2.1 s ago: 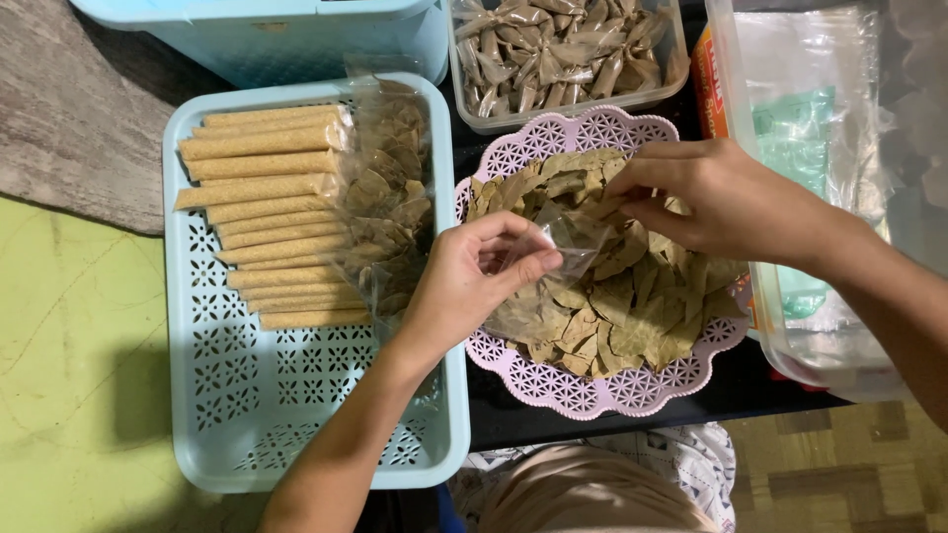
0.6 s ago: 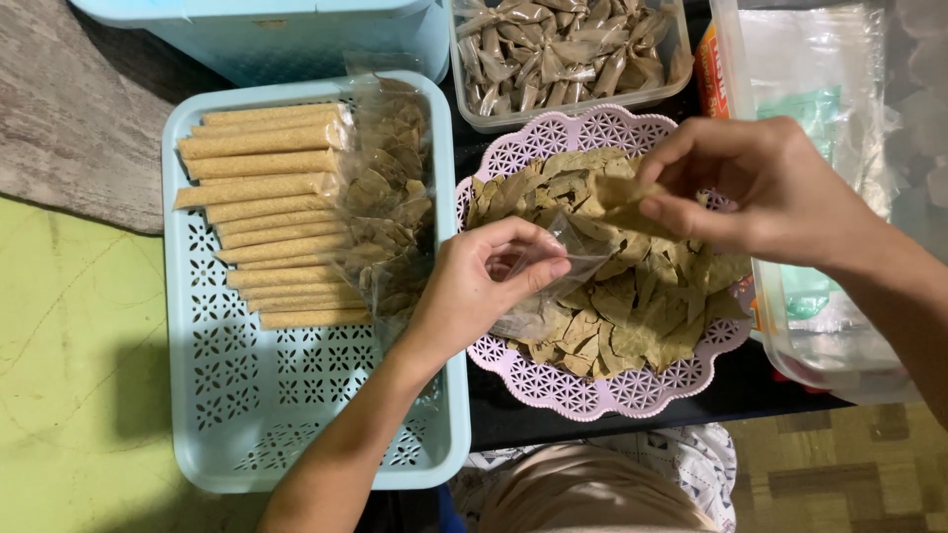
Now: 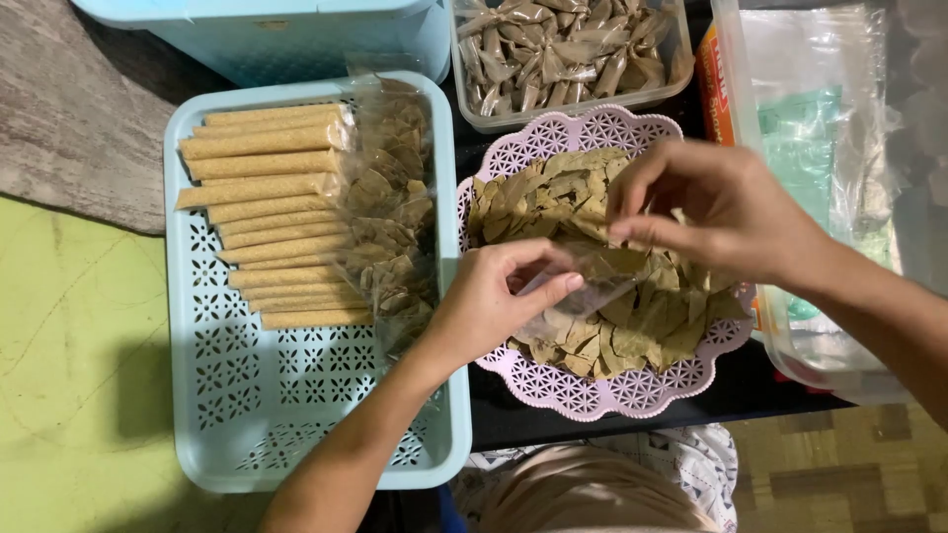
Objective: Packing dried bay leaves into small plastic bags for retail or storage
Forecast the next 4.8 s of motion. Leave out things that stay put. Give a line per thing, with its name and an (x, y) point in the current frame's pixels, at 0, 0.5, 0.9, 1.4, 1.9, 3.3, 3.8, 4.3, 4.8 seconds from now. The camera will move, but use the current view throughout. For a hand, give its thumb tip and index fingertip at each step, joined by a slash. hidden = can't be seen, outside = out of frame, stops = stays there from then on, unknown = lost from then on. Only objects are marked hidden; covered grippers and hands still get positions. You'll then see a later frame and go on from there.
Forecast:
small clear plastic bag: (575, 293) (566, 292) (564, 284) (557, 277) (548, 259) (561, 255) (565, 264) stops
pinch of dried bay leaves: (610, 255) (607, 245) (581, 244) hidden hidden hidden hidden hidden hidden
pinch of dried bay leaves: hidden hidden hidden hidden hidden (612, 175) (616, 177) (659, 141) (637, 173)
left hand: (574, 288)/(574, 276) (566, 278)/(568, 261) (564, 272)/(565, 258) (555, 264)/(559, 239) (547, 251)/(544, 232) (552, 260)/(549, 234) (557, 265)/(557, 239) stops
right hand: (620, 233)/(628, 225) (630, 215)/(631, 133) (603, 235)/(596, 219) (598, 258)/(581, 235) (610, 219)/(594, 205) (633, 194)/(622, 179) (643, 178)/(618, 163) (660, 160)/(666, 128) (650, 182)/(652, 159)

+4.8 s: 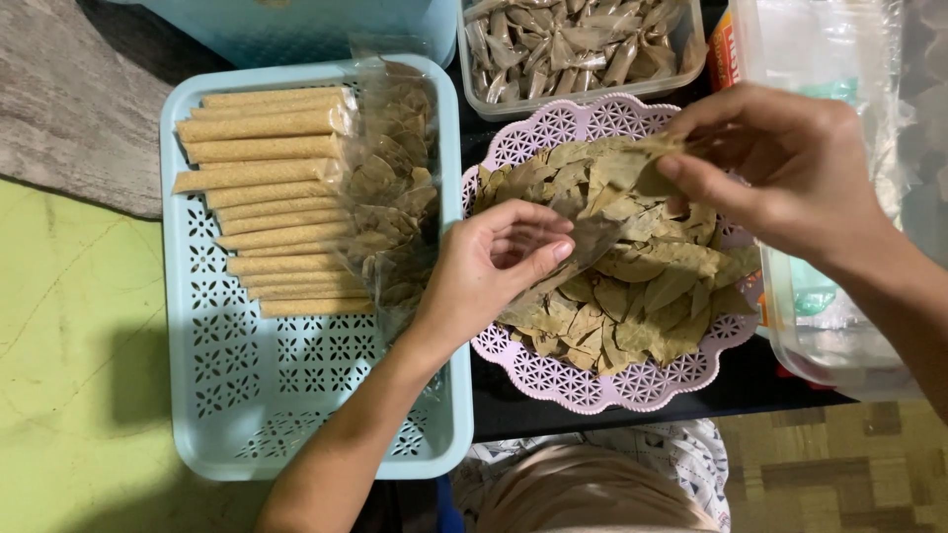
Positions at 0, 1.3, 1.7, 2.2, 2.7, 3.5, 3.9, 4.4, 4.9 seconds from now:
pinch of dried bay leaves: (652, 163) (614, 209) (591, 222) (595, 215) (578, 232) hidden hidden hidden hidden
right hand: (665, 172)/(668, 148) (645, 191)/(635, 170) (669, 178)/(625, 162) (648, 192)/(662, 159) (602, 238)/(607, 223) (633, 191)/(611, 182) (628, 232)/(617, 188) (647, 233)/(623, 198) (650, 193)/(641, 170)

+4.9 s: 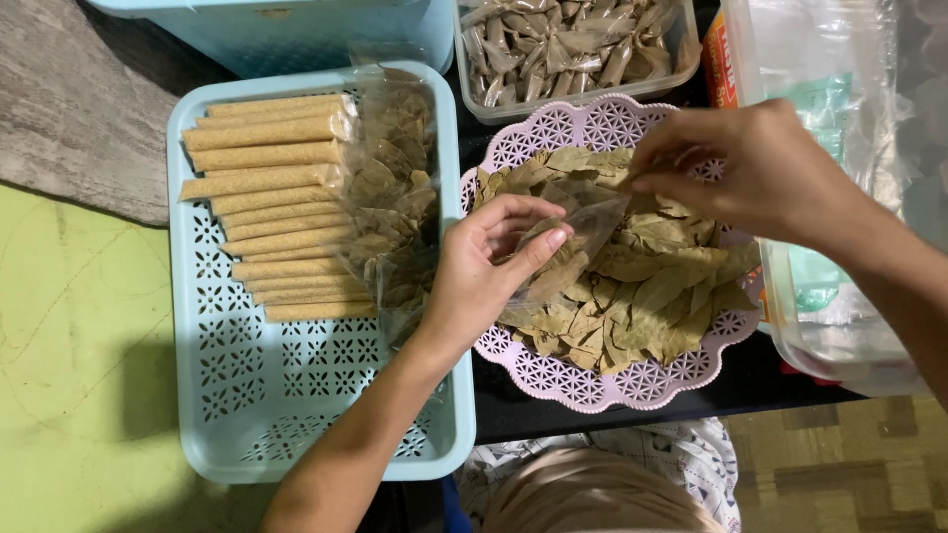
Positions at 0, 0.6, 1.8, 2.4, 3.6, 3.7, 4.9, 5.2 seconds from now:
small clear plastic bag: (563, 252) (563, 269) (562, 276) (562, 275) (565, 279) (561, 280) (562, 261) (562, 261)
pinch of dried bay leaves: hidden (639, 168) (594, 221) (599, 222) (580, 247) (576, 247) (588, 217) (588, 216)
left hand: (559, 243)/(556, 215) (570, 257)/(570, 227) (570, 257)/(566, 225) (573, 260)/(570, 225) (572, 263)/(574, 226) (565, 253)/(568, 225) (566, 253)/(563, 226) (568, 254)/(559, 216)
right hand: (645, 191)/(635, 169) (656, 156)/(670, 136) (610, 220)/(606, 182) (622, 201)/(621, 180) (599, 244)/(583, 221) (600, 254)/(575, 213) (626, 201)/(613, 184) (615, 209)/(604, 171)

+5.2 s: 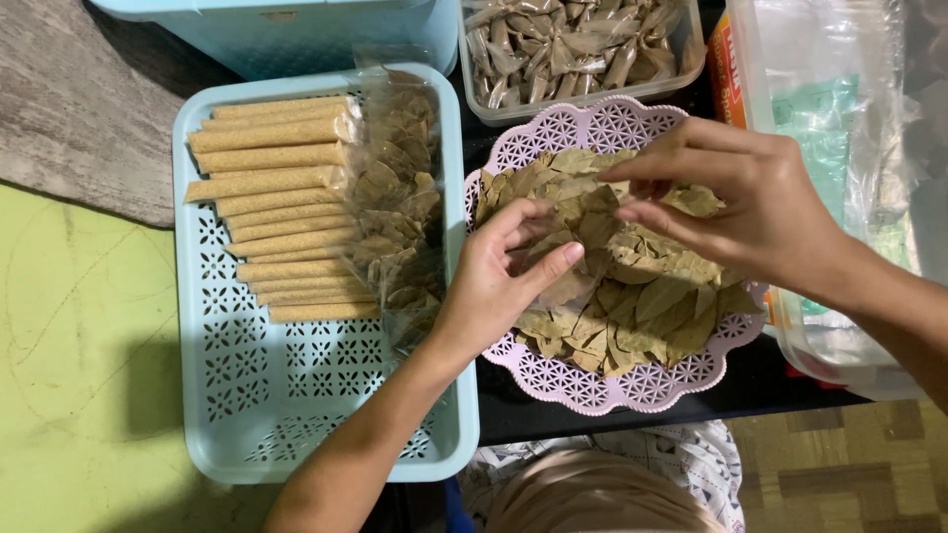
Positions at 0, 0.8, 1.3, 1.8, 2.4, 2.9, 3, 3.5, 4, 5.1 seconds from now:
small clear plastic bag: (566, 264) (566, 256) (570, 246) (571, 246) (570, 265) (574, 263) (574, 263) (568, 259) (569, 243) (569, 243)
dried bay leaf: hidden hidden hidden hidden (669, 162) (600, 224) (600, 226) (587, 230) hidden hidden
left hand: (572, 257)/(564, 218) (565, 250)/(561, 217) (571, 253)/(566, 217) (568, 253)/(563, 214) (582, 274)/(583, 233) (580, 277)/(578, 231) (580, 273)/(577, 246) (580, 264)/(577, 237) (573, 255)/(568, 223) (571, 256)/(568, 224)
right hand: (620, 212)/(609, 174) (649, 159)/(622, 142) (635, 205)/(609, 146) (652, 181)/(617, 144) (690, 130)/(683, 124) (619, 229)/(615, 201) (621, 221)/(619, 189) (629, 214)/(610, 199) (642, 233)/(604, 189) (631, 223)/(623, 203)

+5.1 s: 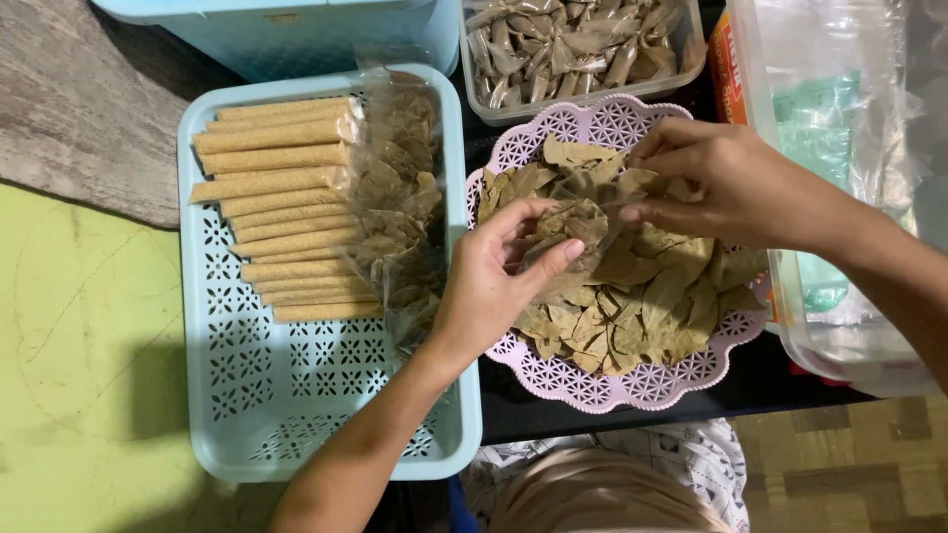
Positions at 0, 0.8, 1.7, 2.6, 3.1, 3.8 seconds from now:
dried bay leaf: (637, 184) (663, 158) (632, 183) (596, 214) hidden hidden
left hand: (573, 252)/(570, 221) (573, 252)/(568, 221) (587, 268)/(582, 230) (577, 258)/(574, 224) stops
right hand: (632, 220)/(624, 200) (665, 154)/(657, 156) (669, 159)/(696, 131) (626, 203)/(609, 183) (650, 165)/(621, 155) (652, 188)/(627, 146)

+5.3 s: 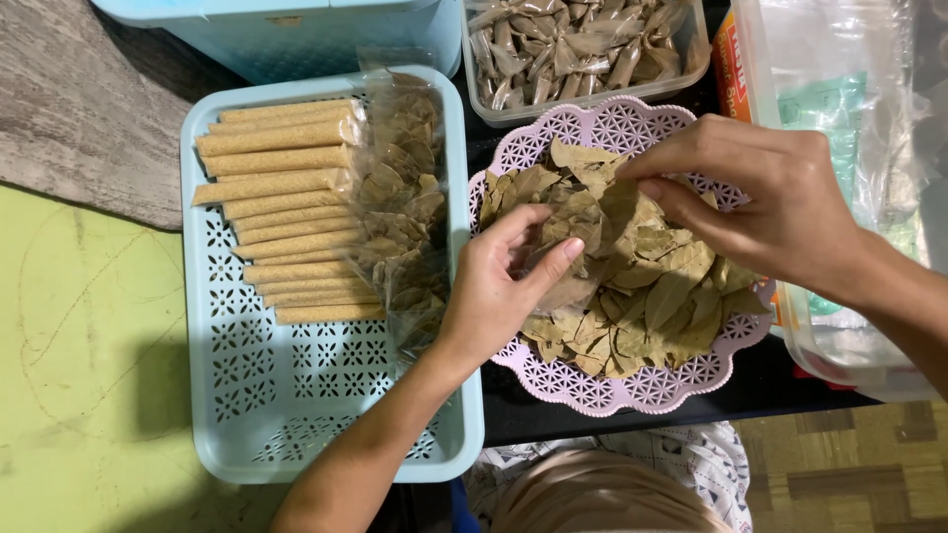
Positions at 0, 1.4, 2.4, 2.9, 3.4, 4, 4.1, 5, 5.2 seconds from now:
small clear plastic bag: (570, 252) (570, 251) (573, 254) (519, 260) (417, 346) (413, 350) (411, 351) (405, 369) (405, 369)
dried bay leaf: (616, 207) (599, 229) hidden hidden hidden hidden hidden hidden hidden
left hand: (573, 252)/(569, 225) (572, 255)/(568, 223) (568, 248)/(563, 227) (487, 258)/(482, 247) (407, 348)/(411, 327) (400, 355)/(402, 328) (402, 358)/(402, 336) (399, 372)/(362, 286) (425, 396)/(367, 317)
right hand: (643, 186)/(628, 171) (628, 218)/(627, 195) (648, 175)/(655, 158) (636, 181)/(631, 166) (624, 191)/(616, 175) (622, 190)/(616, 175) (621, 190)/(614, 176) stops

